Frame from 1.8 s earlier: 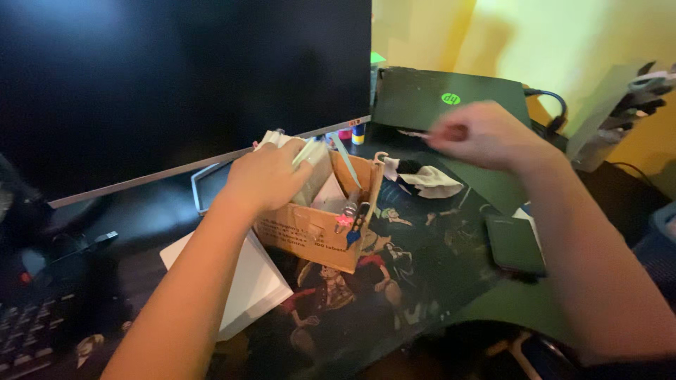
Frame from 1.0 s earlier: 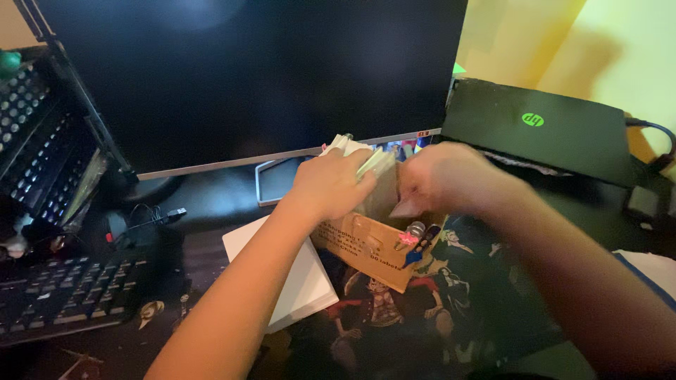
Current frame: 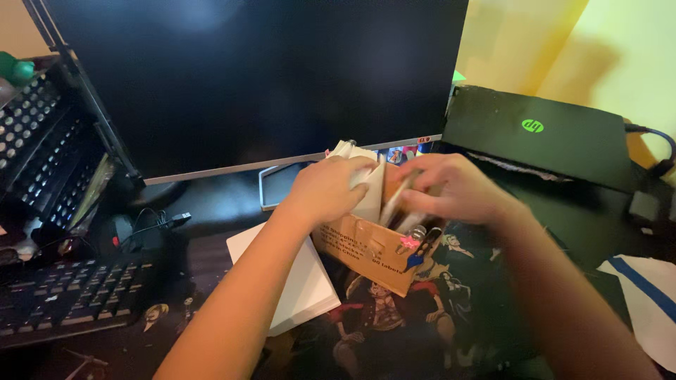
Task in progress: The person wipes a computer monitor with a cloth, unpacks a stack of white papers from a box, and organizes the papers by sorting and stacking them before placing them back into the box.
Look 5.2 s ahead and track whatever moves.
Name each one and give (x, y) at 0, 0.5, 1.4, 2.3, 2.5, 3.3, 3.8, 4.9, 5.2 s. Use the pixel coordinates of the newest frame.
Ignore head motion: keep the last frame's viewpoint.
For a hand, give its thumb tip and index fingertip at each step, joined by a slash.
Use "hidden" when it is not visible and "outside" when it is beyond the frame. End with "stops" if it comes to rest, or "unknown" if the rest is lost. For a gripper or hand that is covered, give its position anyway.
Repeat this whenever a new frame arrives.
thick stack of white paper: (364, 185) (364, 185) (350, 193) (360, 181) (360, 181) (361, 196) (353, 200) (595, 222) (557, 236)
stack of white sheets with blue-striped packet: (342, 151) (342, 151) (342, 151) (339, 152) (340, 157) (335, 173) (335, 167) (352, 180) (352, 180)
bundle of plastic-wrapped sheets: (401, 201) (427, 212) stops
left hand: (365, 191)/(373, 166) (370, 187)/(362, 165) (323, 135)/(311, 125) (354, 194)/(339, 165) (363, 197)/(339, 159) (331, 173)/(330, 161) (331, 167)/(329, 161) (594, 230)/(547, 183) (545, 249)/(515, 198)
right hand: (409, 200)/(407, 203) (413, 205)/(373, 173) (379, 194)/(350, 176) (409, 154)/(402, 123) (393, 198)/(359, 151) (387, 203)/(363, 180) (384, 204)/(361, 189) (592, 236)/(591, 196) (545, 258)/(559, 228)

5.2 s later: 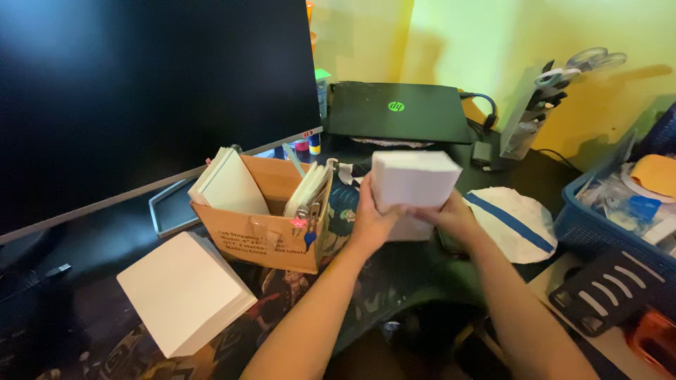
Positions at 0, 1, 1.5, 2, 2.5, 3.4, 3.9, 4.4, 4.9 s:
thick stack of white paper: (412, 192) (410, 230) (385, 242) stops
stack of white sheets with blue-striped packet: (228, 186) (228, 186) (227, 187) (232, 193) (186, 117) (204, 171) (213, 168) (144, 154) (118, 252)
left hand: (407, 205)/(379, 170) (403, 232)/(391, 230) (216, 193)/(194, 179) (218, 194)/(211, 187) (176, 116)/(171, 107) (163, 174)/(162, 167) (169, 182)/(186, 176) (133, 182)/(117, 163) (114, 270)/(62, 241)
right hand: (412, 212)/(417, 186) (411, 229)/(443, 219) (243, 168)/(213, 149) (240, 192)/(229, 179) (199, 69)/(198, 11) (243, 139)/(233, 146) (243, 135)/(233, 138) (176, 150)/(179, 108) (147, 254)/(148, 212)

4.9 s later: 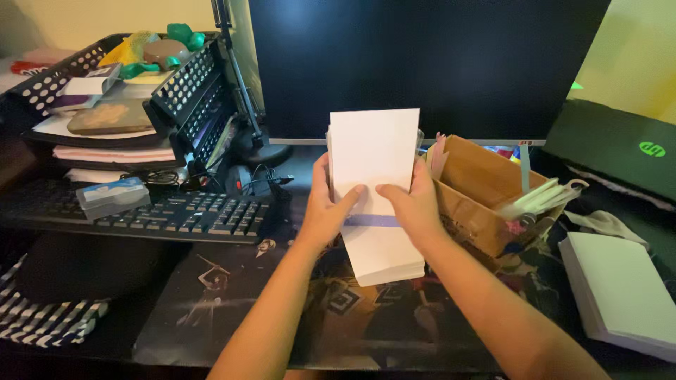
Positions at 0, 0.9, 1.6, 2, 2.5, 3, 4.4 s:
thick stack of white paper: (621, 290) (621, 290) outside outside stops
stack of white sheets with blue-striped packet: (374, 174) outside outside outside (573, 275) (592, 237) (592, 237)
pink bookmark with ribbon: (437, 156) (437, 156) (437, 156) (437, 156) (437, 156) (440, 152) (453, 148)
left hand: (360, 186)/(337, 152) (622, 140)/(614, 65) (620, 259)/(589, 250) (615, 310)/(600, 307) (458, 123)/(448, 111) (443, 134)/(429, 138) (422, 140)/(421, 136)
right hand: (381, 186)/(393, 155) outside outside outside (573, 273)/(590, 269) (543, 157)/(537, 150) (524, 161)/(522, 143)

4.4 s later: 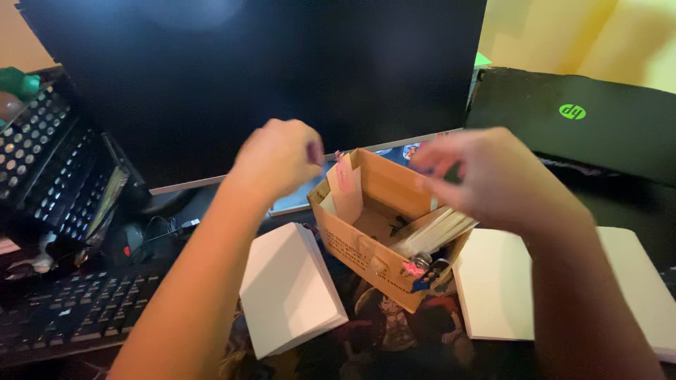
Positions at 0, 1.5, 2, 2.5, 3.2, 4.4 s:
brown cardboard box: (384, 232) (384, 232) (384, 232) (384, 232) (384, 232) (403, 226)
bundle of plastic-wrapped sheets: (433, 232) (371, 190) (394, 198) (448, 195) (450, 236) (399, 276)
pink bookmark with ribbon: (344, 188) (344, 188) (344, 188) (344, 188) (347, 188) (394, 139)
left hand: (315, 173)/(315, 166) (363, 179)/(357, 159) (386, 188)/(380, 174) (462, 212)/(424, 199) (358, 159)/(364, 152) (382, 175)/(389, 160)
right hand: (421, 189)/(417, 165) (413, 242)/(417, 232) (442, 216)/(445, 217) (486, 225)/(469, 199) (456, 243)/(443, 235) (417, 326)/(405, 300)

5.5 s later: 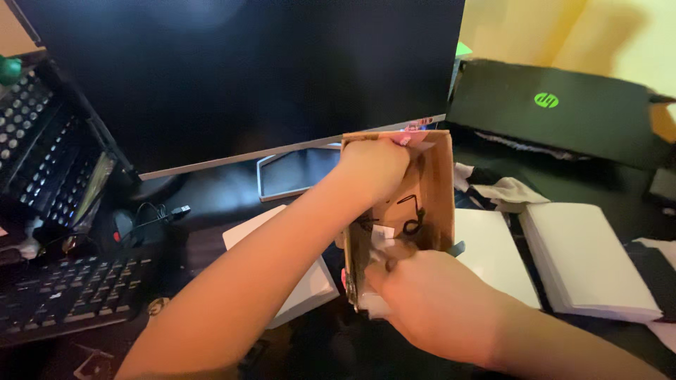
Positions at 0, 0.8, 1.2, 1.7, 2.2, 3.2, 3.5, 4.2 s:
brown cardboard box: (399, 216) (404, 209) (405, 212) (413, 231) (407, 210) stops
bundle of plastic-wrapped sheets: (380, 280) (374, 287) (380, 286) (418, 224) (418, 212) (362, 191) stops
small black cord: (411, 216) (405, 203) (403, 203) (393, 170) (328, 154) hidden hidden hidden
pink bookmark with ribbon: (409, 138) (396, 147) stops
left hand: (389, 169)/(388, 169) (404, 208)/(405, 201) (401, 209)/(406, 203) (392, 157)/(401, 152) (326, 151)/(324, 139) (213, 232)/(207, 230) (207, 236)/(199, 238) (350, 159)/(349, 152)
right hand: (391, 317)/(381, 283) (380, 296)/(377, 274) (385, 293)/(394, 281) (404, 230)/(406, 214) (404, 220)/(395, 201) (309, 244)/(296, 201) (307, 250)/(296, 213) (451, 133)/(448, 116)

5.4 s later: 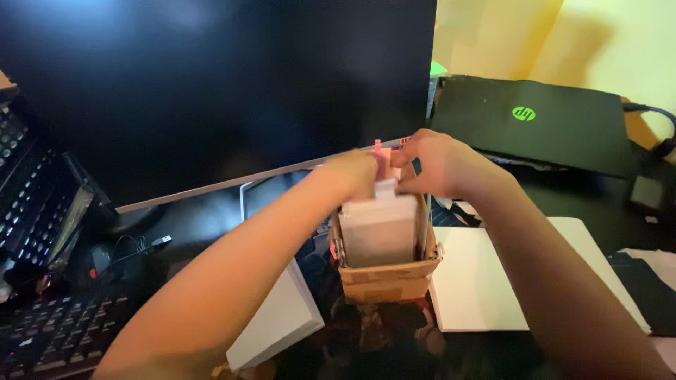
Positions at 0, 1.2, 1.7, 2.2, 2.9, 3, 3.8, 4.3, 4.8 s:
bundle of plastic-wrapped sheets: (378, 230) (381, 253) (391, 253) (384, 241) stops
black and white cloth: (454, 208) (454, 208) (454, 208) (454, 208) (454, 208) (454, 208) (413, 112) (260, 299) (261, 286)
pink bookmark with ribbon: (382, 164) (380, 180) (377, 177) (369, 174) stops
left hand: (365, 197)/(370, 183) (365, 187)/(373, 184) (358, 171)/(357, 166) (314, 170)/(307, 167) (248, 283)/(239, 256) (251, 276)/(239, 244) (238, 256)/(237, 244) (236, 251)/(247, 242) (230, 248)/(242, 240)
right hand: (404, 188)/(398, 166) (394, 265)/(394, 251) (396, 280)/(377, 245) (389, 247)/(385, 214) (489, 105)/(488, 106) (520, 142)/(523, 138) (471, 134)/(464, 104) (275, 346)/(222, 313) (255, 336)/(218, 293)

